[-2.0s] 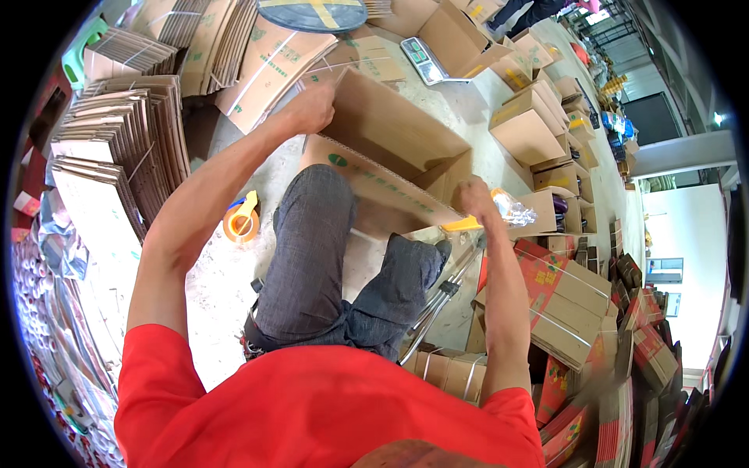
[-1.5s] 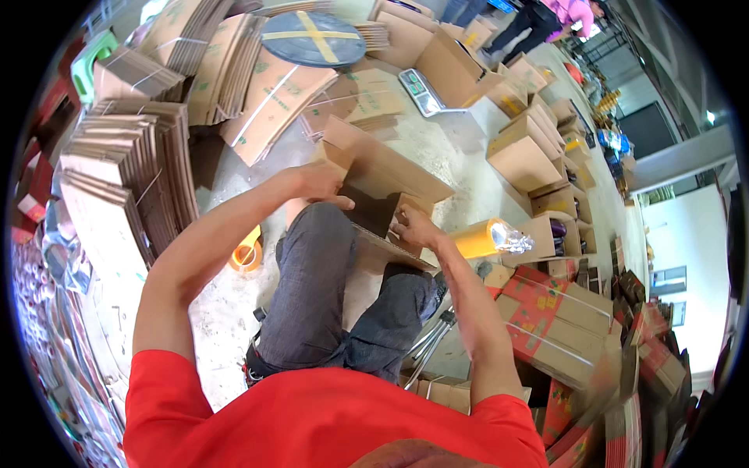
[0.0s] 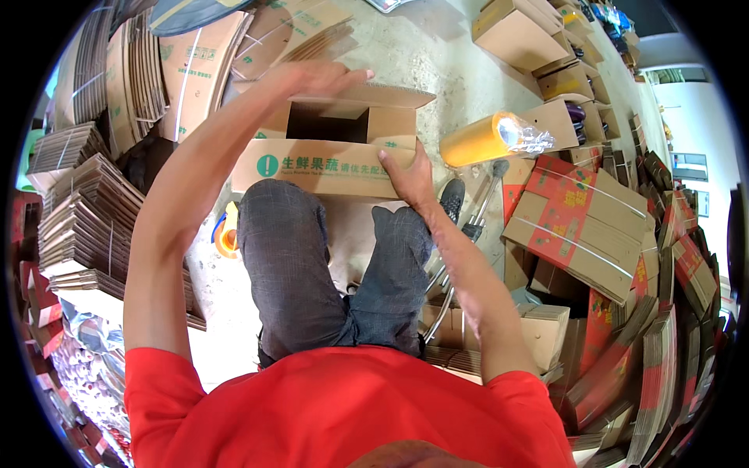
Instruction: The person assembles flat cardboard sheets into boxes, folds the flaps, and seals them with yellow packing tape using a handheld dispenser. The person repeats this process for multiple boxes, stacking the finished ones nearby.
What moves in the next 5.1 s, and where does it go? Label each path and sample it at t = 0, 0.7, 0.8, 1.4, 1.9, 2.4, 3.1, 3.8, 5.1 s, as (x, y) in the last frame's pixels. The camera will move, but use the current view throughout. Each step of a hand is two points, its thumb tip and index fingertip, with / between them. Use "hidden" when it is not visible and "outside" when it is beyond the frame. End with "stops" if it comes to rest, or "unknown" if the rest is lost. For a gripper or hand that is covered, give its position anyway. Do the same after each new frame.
brown cardboard box with green print: (332, 140) (327, 144) (330, 143) (339, 133) (334, 138) (316, 126) (295, 136) (290, 143) (301, 147)
orange and blue tape dispenser: (227, 234) (227, 234) (227, 234) (234, 228) (232, 238) (198, 173) (329, 100) (330, 95) (370, 101)
left hand: (374, 82)/(352, 88) (366, 132)/(371, 96) (363, 133)/(367, 98) (239, 227)/(224, 217) (229, 233)/(223, 221) (209, 182)/(191, 148) (328, 128)/(322, 90) (331, 123)/(321, 85) (346, 129)/(387, 85)
right hand: (383, 156)/(401, 137) (408, 140)/(403, 136) (408, 138)/(396, 138) (419, 130)/(408, 133) (413, 133)/(400, 136) (384, 111)/(375, 112) (373, 114)/(371, 109) (373, 89)/(359, 106) (400, 99)/(392, 114)

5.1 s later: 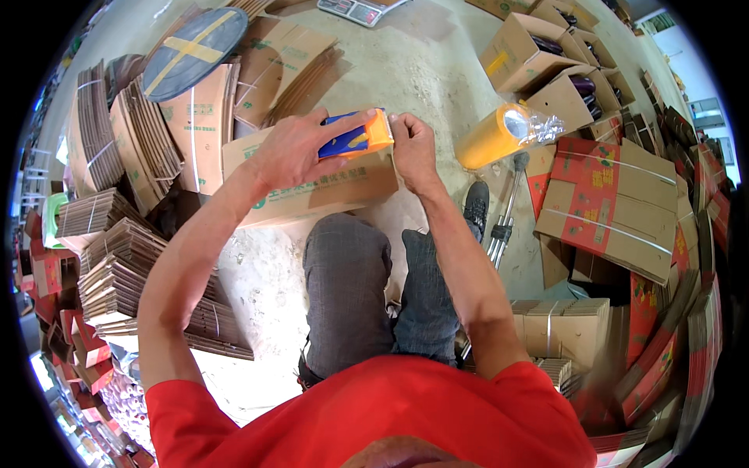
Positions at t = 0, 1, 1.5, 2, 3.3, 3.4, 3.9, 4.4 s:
brown cardboard box with green print: (310, 178) (310, 178) (310, 178) (310, 178) (310, 174) (309, 170) (312, 173) (313, 159)
orange and blue tape dispenser: (353, 135) (351, 134) (358, 130) (357, 132) (347, 137) (349, 140) (282, 166) (201, 186)
left hand: (342, 163)/(370, 112) (347, 155)/(362, 130) (342, 162)/(360, 135) (338, 162)/(364, 134) (350, 155)/(362, 132) (350, 152)/(364, 131) (280, 158)/(288, 151) (203, 198)/(226, 164)
right hand: (396, 118)/(391, 134) (448, 143)/(445, 156) (383, 169)/(381, 181) (411, 133)/(404, 138) (378, 133)/(378, 145) (375, 137)/(379, 146) (374, 131)/(377, 141) (380, 124)/(382, 137)

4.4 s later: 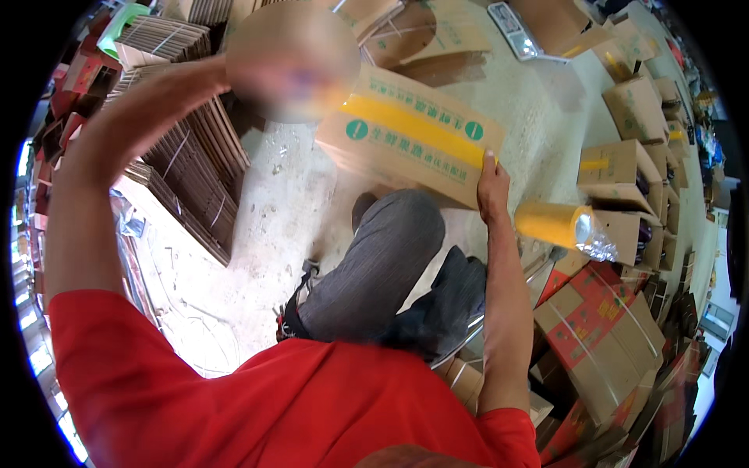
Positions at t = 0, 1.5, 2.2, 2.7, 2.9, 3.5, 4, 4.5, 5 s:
brown cardboard box with green print: (410, 135) (441, 171) (441, 168) (439, 165) (443, 165) (439, 155) (439, 154) (458, 187) (516, 50)
orange and blue tape dispenser: (307, 88) (318, 148) (304, 185) stops
left hand: (293, 99)/(338, 84) (340, 169)/(346, 166) (339, 156)/(340, 139) (373, 134)/(373, 130) (352, 138)/(351, 131) (493, 148)/(507, 124) (387, 104)/(388, 96) (382, 160)/(388, 159) (389, 175)/(412, 151)
right hand: (488, 151)/(478, 159) (548, 174)/(537, 175) (550, 177)/(540, 176) (547, 174)/(534, 175) (545, 171)/(536, 172) (532, 171)/(519, 170) (531, 167)/(518, 168) (554, 199)/(550, 194) (473, 228)/(479, 216)

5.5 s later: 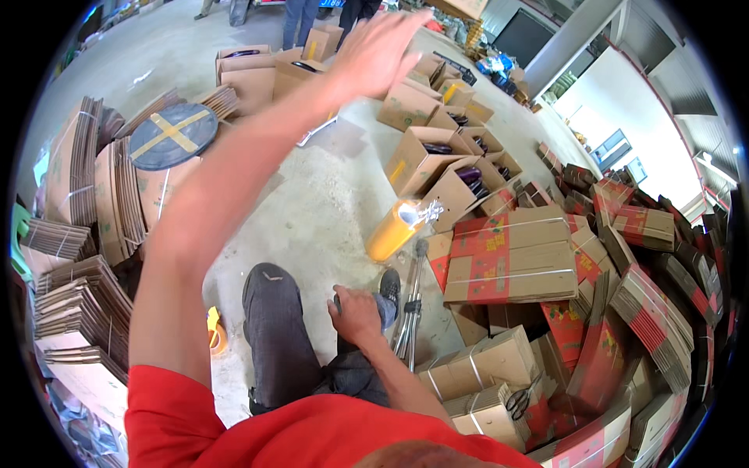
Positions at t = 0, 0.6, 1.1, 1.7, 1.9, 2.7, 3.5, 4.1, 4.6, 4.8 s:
flat brown cardboard box with green print: (88, 386) (88, 386) (113, 415) (120, 439) (115, 449) hidden (301, 264) (285, 256) (299, 268) (288, 270)
left hand: (416, 55)/(424, 21) (189, 358)/(171, 349) (112, 357)/(81, 346) (128, 422)/(103, 408) (118, 433)/(95, 419) unknown
right hand: (330, 303)/(338, 291) (300, 301)/(301, 288) (292, 294)/(293, 281) (295, 290)/(296, 278) (290, 289)/(291, 276) (285, 289)/(286, 278) (393, 239)/(395, 241) (395, 215)/(403, 219) (375, 244)/(385, 246) (370, 252)/(377, 252)

